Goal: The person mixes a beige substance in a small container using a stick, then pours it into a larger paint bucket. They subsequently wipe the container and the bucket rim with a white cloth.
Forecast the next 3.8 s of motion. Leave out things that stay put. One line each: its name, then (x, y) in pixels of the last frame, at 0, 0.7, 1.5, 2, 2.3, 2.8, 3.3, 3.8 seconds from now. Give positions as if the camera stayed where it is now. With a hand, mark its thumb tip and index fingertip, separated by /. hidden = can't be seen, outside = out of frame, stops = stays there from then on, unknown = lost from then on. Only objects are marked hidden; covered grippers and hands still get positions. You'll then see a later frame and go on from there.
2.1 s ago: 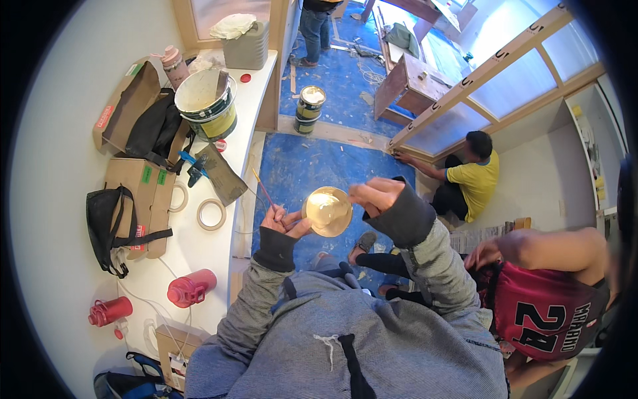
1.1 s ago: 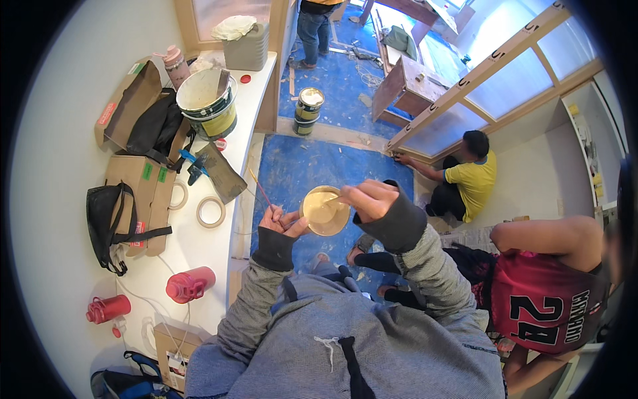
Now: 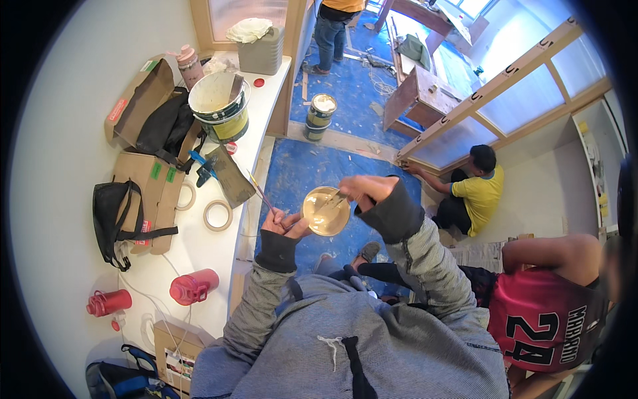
small tin of beige paste: (326, 211) (324, 115) (269, 96) (263, 95) stops
flat stirring stick: (329, 201) (270, 84) stops
thin paintbrush: (262, 194) (276, 128) (283, 89) (301, 146) (282, 181) (264, 208) (274, 174) (285, 144)
left hand: (304, 221)/(282, 218) (310, 139)/(294, 144) (308, 104)/(306, 96) (326, 151)/(314, 151) (305, 187)/(288, 186) (277, 207)/(270, 213) (273, 217)/(270, 215) (298, 161)/(292, 158)
right hand: (353, 192)/(346, 180) (339, 118)/(333, 117) (277, 100)/(275, 100) (275, 99)/(275, 104) (300, 129)/(301, 129) (298, 153)/(290, 147) (299, 159)/(292, 155) (294, 147)/(286, 140)

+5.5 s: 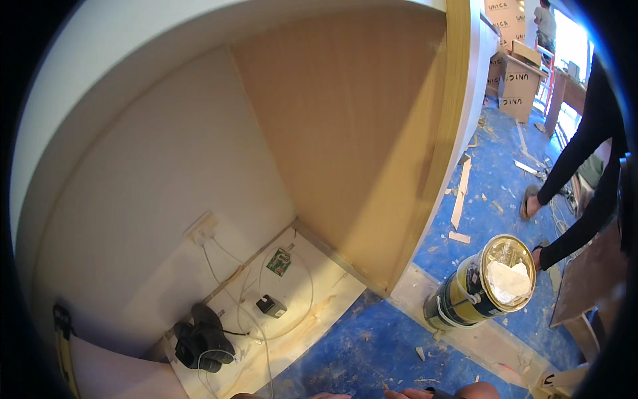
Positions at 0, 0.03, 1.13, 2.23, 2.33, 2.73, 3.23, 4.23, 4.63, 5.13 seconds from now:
stained white rag: (131, 47) (131, 47) (131, 47) (131, 47) (131, 47) (131, 47) (194, 108) hidden hidden (169, 16)
left hand: outside/(345, 398) outside/(345, 398) outside unknown
right hand: outside/(391, 393) outside/(390, 394) (347, 284)/(335, 293) unknown

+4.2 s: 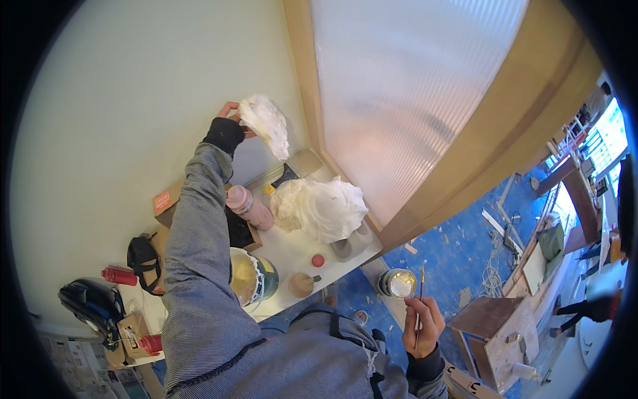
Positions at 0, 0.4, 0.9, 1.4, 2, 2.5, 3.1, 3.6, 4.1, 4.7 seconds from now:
thin paintbrush: (421, 293) (401, 292) (413, 294) (415, 285) (404, 284) (400, 292) (348, 280) (294, 207) (282, 220) (246, 358)
round white rag: (290, 204) (290, 204) (290, 204) (304, 209) (264, 181) (271, 154) (220, 144) (121, 205) (174, 396) outside
stained white rag: (265, 124) (238, 123) (292, 157) (293, 170) stops
left hand: (248, 110)/(247, 108) (230, 93)/(224, 94) (285, 143)/(280, 142) (305, 193)/(300, 192) (263, 142)/(256, 142) (263, 134)/(255, 134) (230, 98)/(221, 103) (90, 180)/(103, 172) outside outside
right hand: (414, 306)/(410, 300) (396, 306)/(393, 299) (409, 307)/(406, 301) (411, 296)/(407, 293) (402, 299)/(398, 292) (399, 307)/(395, 302) (355, 294)/(349, 284) (292, 220)/(298, 225) (293, 229)/(290, 227) (255, 360)/(247, 359)

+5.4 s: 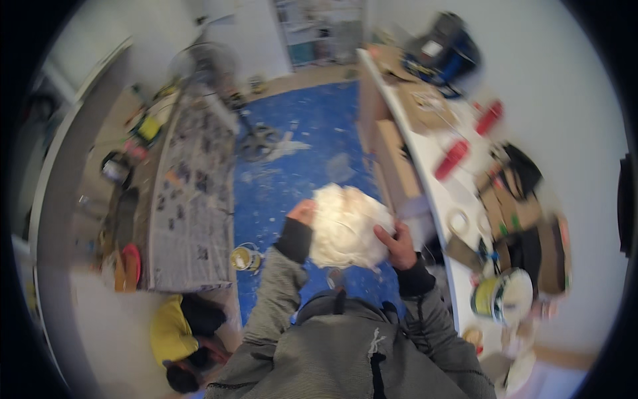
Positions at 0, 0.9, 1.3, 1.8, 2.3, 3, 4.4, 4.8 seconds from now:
round white rag: (349, 226) (242, 117) (209, 108) (172, 118) (166, 115) (146, 116) (178, 102) (186, 106)
large green and yellow lidded can: hidden (145, 124) (145, 124) (145, 127) (150, 133) (146, 129) (165, 116) (158, 114)
left hand: (308, 205)/(316, 204) (215, 134)/(212, 131) (159, 133)/(154, 133) (135, 124)/(131, 119) (139, 129)/(137, 130) (140, 129)/(138, 128) (158, 111)/(157, 111) (165, 115)/(158, 112)
right hand: (376, 225)/(367, 216) (237, 103)/(235, 104) (205, 100)/(203, 100) (167, 111)/(168, 112) (161, 110)/(164, 111) (146, 117)/(143, 114) (174, 114)/(165, 102) (180, 118)/(174, 103)

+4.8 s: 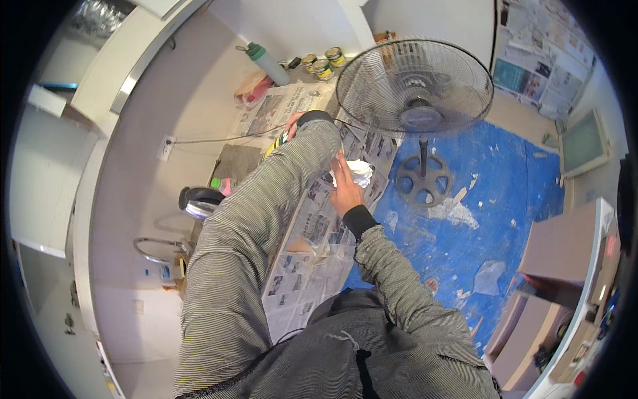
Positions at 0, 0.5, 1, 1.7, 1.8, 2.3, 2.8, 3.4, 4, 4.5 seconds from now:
round white rag: (357, 174) (367, 192) (361, 185) (315, 193) (317, 192) (279, 166) (285, 159) (288, 172) (296, 183) (314, 207)
large green and yellow lidded can: (289, 145) (304, 153) (298, 145) (275, 169) (274, 170) (270, 179) (265, 179) (271, 168) (264, 156) (287, 165)
left hand: (304, 149)/(290, 136) (341, 172)/(322, 125) (315, 160)/(301, 138) (257, 154)/(249, 141) (255, 158)/(246, 144) (254, 178)/(239, 165) (272, 209)/(233, 175) (259, 168)/(245, 153) (253, 154)/(239, 134) (278, 166)/(263, 134)
right hand: (337, 192)/(332, 157) (343, 204)/(350, 180) (337, 198)/(338, 168) (318, 175)/(305, 160) (319, 177)/(308, 161) (286, 180)/(263, 161) (287, 185)/(264, 166) (295, 164)/(292, 143) (302, 169)/(299, 155) (321, 186)/(314, 183)

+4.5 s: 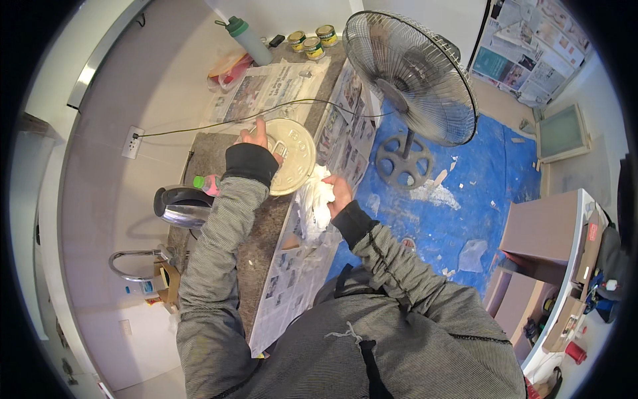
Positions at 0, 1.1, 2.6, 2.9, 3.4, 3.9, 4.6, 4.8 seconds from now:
round white rag: (315, 202) (327, 209) (286, 193) (363, 210) (461, 316) (465, 389) outside outside
large green and yellow lidded can: (284, 157) (289, 164) (253, 144) (239, 141) hidden hidden hidden hidden
left hand: (276, 159)/(257, 121) (295, 177)/(279, 139) (238, 138)/(231, 120) (231, 116)/(235, 107) (335, 96)/(339, 78) (474, 374)/(489, 362) outside outside
right hand: (322, 178)/(313, 176) (334, 186)/(324, 181) (293, 181)/(285, 170) (381, 201)/(377, 182) (475, 323)/(483, 309) outside/(485, 394) outside outside

